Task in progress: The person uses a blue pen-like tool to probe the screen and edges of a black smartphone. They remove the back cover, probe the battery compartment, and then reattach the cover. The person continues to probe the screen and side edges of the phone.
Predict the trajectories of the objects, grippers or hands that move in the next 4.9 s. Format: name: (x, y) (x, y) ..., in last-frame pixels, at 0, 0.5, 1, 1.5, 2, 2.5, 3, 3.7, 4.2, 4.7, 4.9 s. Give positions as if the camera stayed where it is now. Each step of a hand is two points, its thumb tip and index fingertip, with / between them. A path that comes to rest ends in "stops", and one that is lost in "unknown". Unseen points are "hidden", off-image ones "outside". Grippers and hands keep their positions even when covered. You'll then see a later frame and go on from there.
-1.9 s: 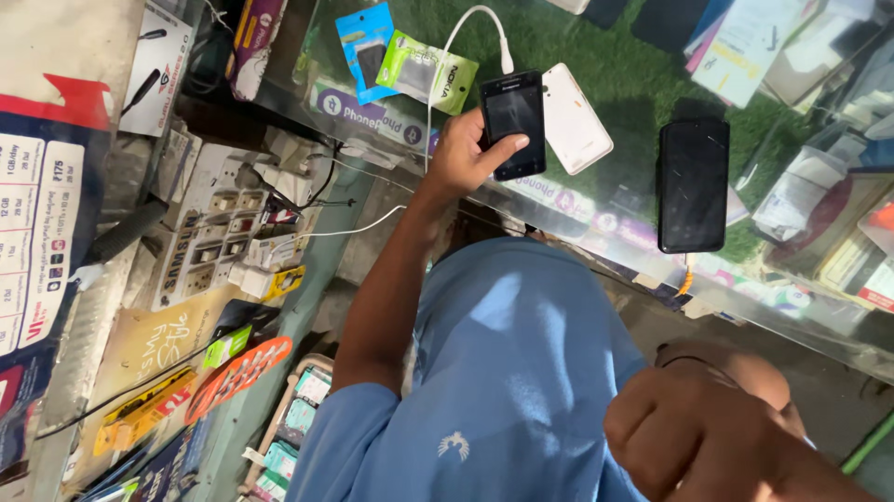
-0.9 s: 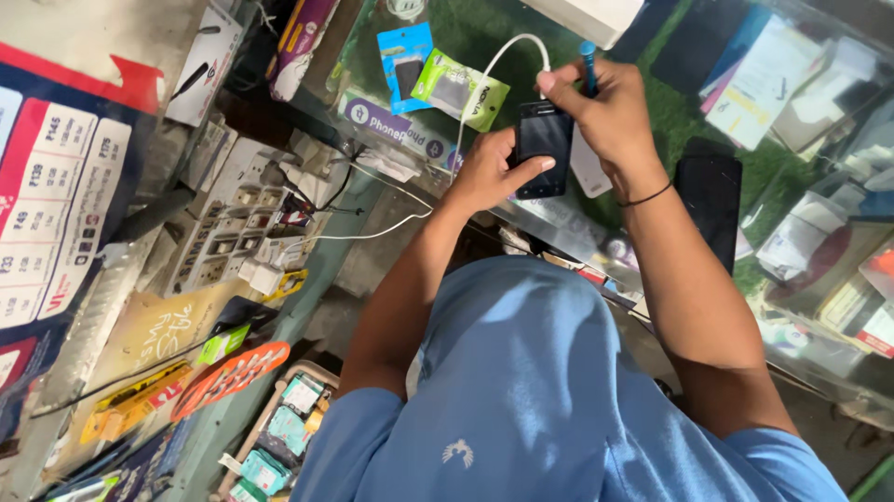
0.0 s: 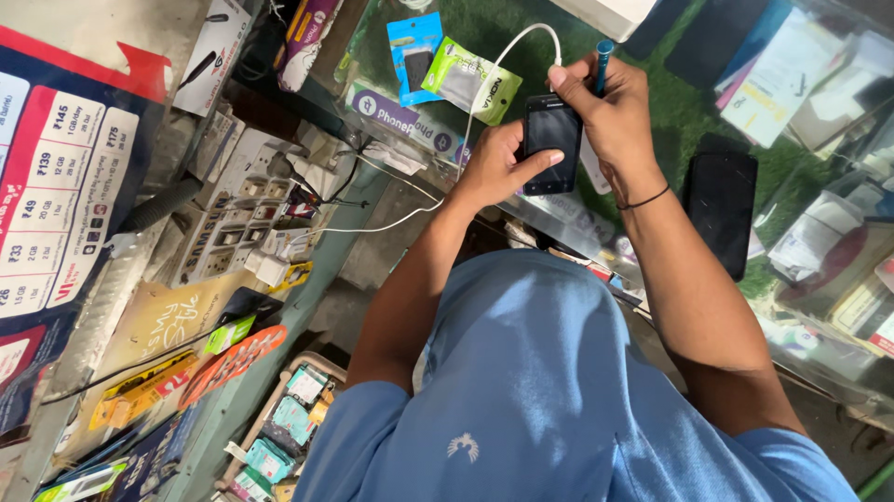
black Lenovo smartphone: (550, 144) (548, 142) (556, 137) (557, 131) (557, 136) (531, 139) (543, 139) (544, 138) (546, 143) stops
white phone back cover: (594, 163) (594, 163) (594, 163) (594, 163) (594, 163) (581, 147) (576, 154) (582, 145) stops
blue pen-like screwdriver: (602, 67) (597, 67) (613, 59) (681, 121) (639, 127) (627, 125) (602, 137) (624, 125) (625, 119) (623, 120) (623, 113)
white charging cable: (468, 132) (465, 130) (473, 123) (473, 123) (468, 127) (445, 126) stops
left hand: (577, 147)/(575, 126) (573, 145)/(573, 123) (582, 140)/(582, 120) (581, 135)/(579, 115) (578, 142)/(575, 122) (557, 144)/(559, 125) (568, 146)/(573, 125) (566, 146)/(571, 125) (568, 151)/(573, 132) stops
right hand: (539, 54)/(549, 72) (536, 52)/(546, 70) (569, 27)/(567, 49) (646, 120)/(662, 114) (625, 122)/(629, 111) (607, 126)/(617, 115) (591, 140)/(592, 121) (598, 131)/(610, 124) (597, 129)/(606, 117) (602, 123)/(603, 111) (595, 123)/(606, 110)

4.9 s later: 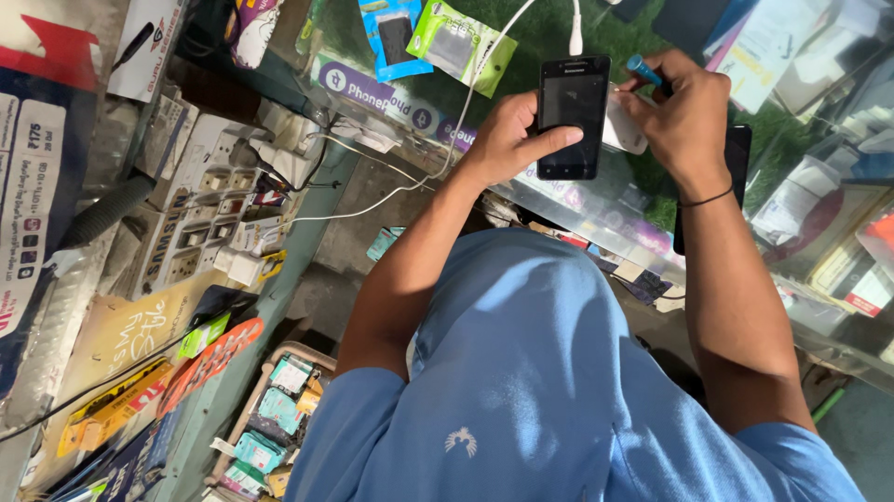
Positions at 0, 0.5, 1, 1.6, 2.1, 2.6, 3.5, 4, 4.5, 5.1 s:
black Lenovo smartphone: (573, 117) (571, 116) (569, 110) (571, 105) (571, 105) (569, 104) (569, 103) (520, 122) (478, 257) (463, 267)
white phone back cover: (623, 123) (623, 123) (629, 118) (629, 115) (631, 113) (630, 116) (627, 122) (607, 138) (540, 264) (519, 276)
blue pen-like screwdriver: (648, 72) (636, 79) (628, 42) (635, 45) (638, 32) (630, 41) (632, 51) (630, 80) (554, 214) (539, 245)
white charging cable: (464, 109) (464, 109) (464, 109) (464, 109) (464, 109) (464, 109) (464, 109) (434, 88) (417, 196) (408, 191)
left hand: (599, 127)/(600, 104) (600, 124)/(601, 101) (601, 115)/(606, 84) (600, 113)/(608, 78) (603, 110)/(611, 77) (603, 107)/(608, 78) (607, 105)/(611, 78) (539, 138)/(541, 112) (476, 277)/(495, 237) (467, 282)/(486, 252)
right hand: (616, 86)/(629, 70) (612, 83)/(615, 65) (594, 81)/(608, 56) (598, 77)/(610, 55) (596, 74)/(605, 55) (591, 77)/(608, 45) (596, 81)/(610, 59) (609, 112)/(624, 95) (544, 242)/(535, 227) (527, 261)/(533, 239)

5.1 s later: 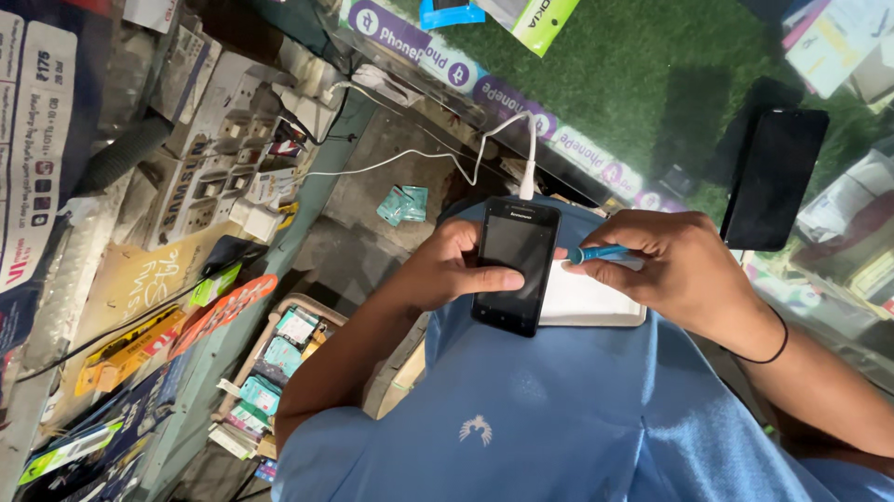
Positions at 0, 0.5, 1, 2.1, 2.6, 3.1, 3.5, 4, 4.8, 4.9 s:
white phone back cover: (590, 294) (587, 296) (588, 298) (583, 304) (587, 314) (590, 310) (592, 311) (585, 311) stops
blue pen-like screwdriver: (601, 254) (603, 263) (590, 283) (583, 305) (596, 312) (605, 307) (604, 302) (589, 302) (585, 313) (584, 313)
left hand: (518, 284)/(540, 253) (516, 286)/(543, 256) (517, 285)/(540, 252) (517, 291)/(538, 256) (512, 299)/(541, 260) (511, 297)/(544, 258) (516, 294)/(548, 261) (515, 293)/(545, 266) (508, 300)/(537, 263) (512, 300)/(542, 269)
right hand: (584, 270)/(594, 247) (596, 280)/(585, 253) (594, 287)/(583, 264) (598, 300)/(584, 270) (605, 309)/(593, 278) (611, 303)/(603, 275) (607, 300)/(597, 270) (590, 300)/(585, 272) (589, 305)/(582, 280) (592, 307)/(581, 282)

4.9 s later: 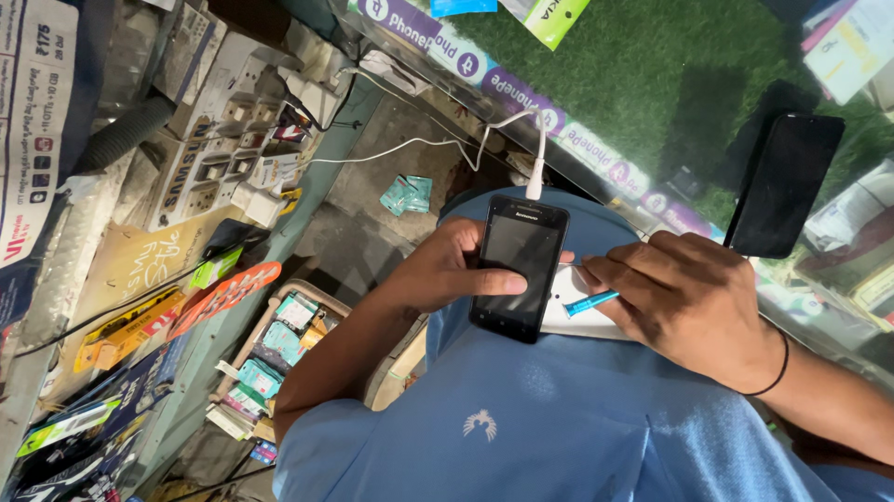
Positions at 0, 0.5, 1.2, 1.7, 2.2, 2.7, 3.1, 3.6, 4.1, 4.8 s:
black Lenovo smartphone: (520, 269) (518, 268) (517, 268) (518, 268) (519, 266) (517, 263) (525, 265) (527, 265) (528, 265) (536, 259)
white phone back cover: (588, 305) (586, 305) (587, 305) (588, 304) (589, 303) (601, 303) (615, 296) (614, 296) (612, 300) (622, 298)
blue pen-like screwdriver: (591, 303) (595, 301) (602, 303) (595, 301) (595, 305) (600, 271) (615, 255) (613, 253) (601, 259) (606, 260)
left hand: (516, 289)/(547, 258) (514, 286)/(548, 249) (516, 286)/(549, 252) (514, 286)/(544, 253) (518, 285)/(547, 249) (520, 281)/(548, 245) (525, 282)/(557, 249) (525, 285)/(553, 257) (524, 284)/(546, 263) (533, 280)/(553, 258)
right hand: (599, 297)/(587, 271) (606, 292)/(592, 265) (605, 289)/(601, 266) (595, 287)/(591, 264) (595, 287)/(592, 264) (605, 279)/(595, 255) (615, 270)/(603, 248) (610, 269)/(601, 251) (605, 274)/(601, 253) (611, 273)/(609, 256)

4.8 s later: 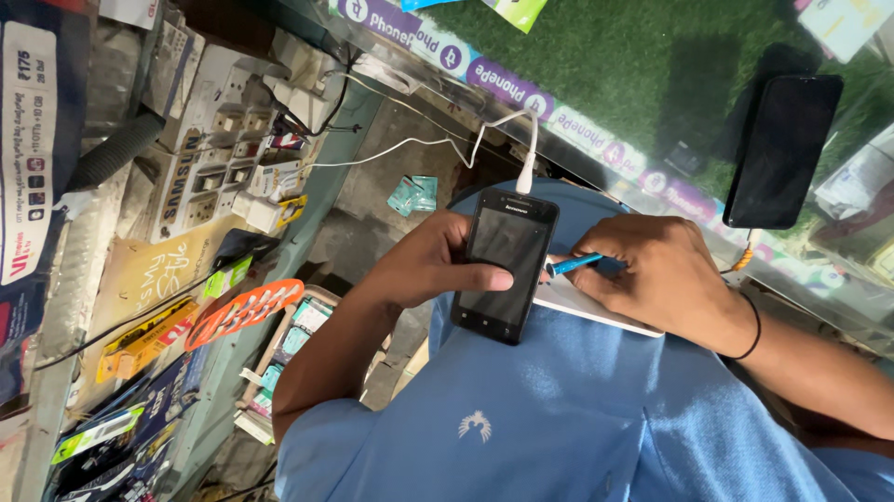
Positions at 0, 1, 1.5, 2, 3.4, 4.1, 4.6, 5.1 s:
black Lenovo smartphone: (504, 265) (504, 266) (504, 266) (506, 266) (504, 270) (503, 255) (440, 233) (400, 250)
white phone back cover: (594, 300) (597, 299) (596, 299) (598, 300) (599, 306) (603, 263) (535, 131) (524, 123)
blue pen-like screwdriver: (577, 262) (596, 262) (591, 266) (594, 263) (606, 261) (622, 247) (678, 145) (657, 83)
white charging cable: (469, 166) (469, 166) (469, 166) (469, 166) (469, 166) (476, 158) (429, 104) (397, 124)
left hand: (500, 287)/(523, 263) (499, 287)/(517, 264) (502, 288)/(520, 264) (502, 288)/(518, 266) (498, 294)/(519, 269) (496, 278)/(523, 251) (442, 254)/(464, 216) (407, 268)/(423, 236)
right hand: (582, 275)/(580, 258) (598, 283)/(578, 262) (597, 283)/(574, 260) (601, 279)/(579, 262) (605, 278)/(598, 257) (613, 263)/(607, 247) (657, 157)/(664, 146) (651, 107)/(655, 97)

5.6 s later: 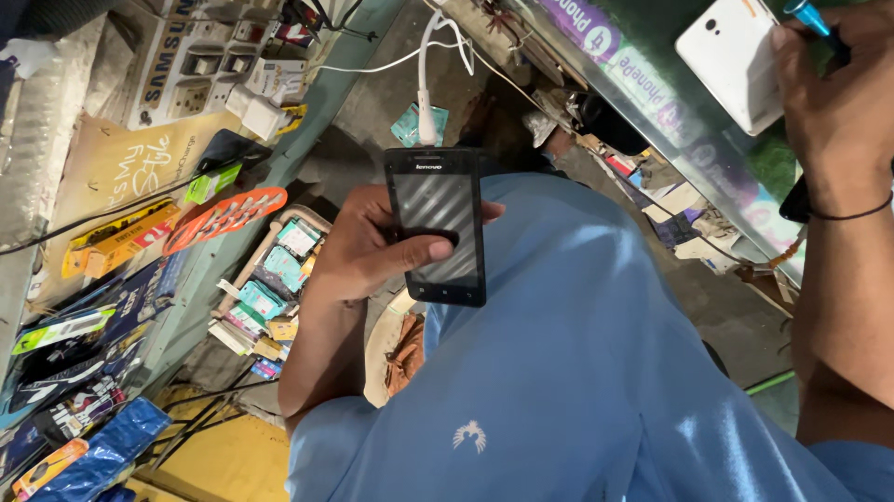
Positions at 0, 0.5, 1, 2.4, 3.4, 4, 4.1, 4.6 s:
black Lenovo smartphone: (437, 226) (433, 226) (440, 229) (464, 236) (458, 246) (462, 251) (456, 252) (444, 255)
white phone back cover: (735, 61) (736, 55) (772, 78) stops
blue pen-like screwdriver: (816, 22) (822, 15) (831, 42) (561, 228) (551, 236) (549, 229) (544, 228) (532, 229)
white charging cable: (454, 45) (454, 45) (454, 45) (340, 52) (257, 62) (279, 100) (308, 167) (308, 167)
left hand: (444, 251)/(468, 211) (442, 252)/(464, 209) (451, 255)/(473, 212) (469, 268)/(476, 233) (371, 159)/(398, 143) (170, 87)/(160, 82) (97, 79)/(78, 80) (76, 92)/(27, 55)
right hand: (795, 62)/(802, 49) (793, 57)/(807, 41) (781, 80)/(804, 65) (492, 269)/(511, 257) (488, 278)/(497, 260) (494, 276)/(506, 262) (483, 277)/(498, 263) (476, 280)/(485, 265)

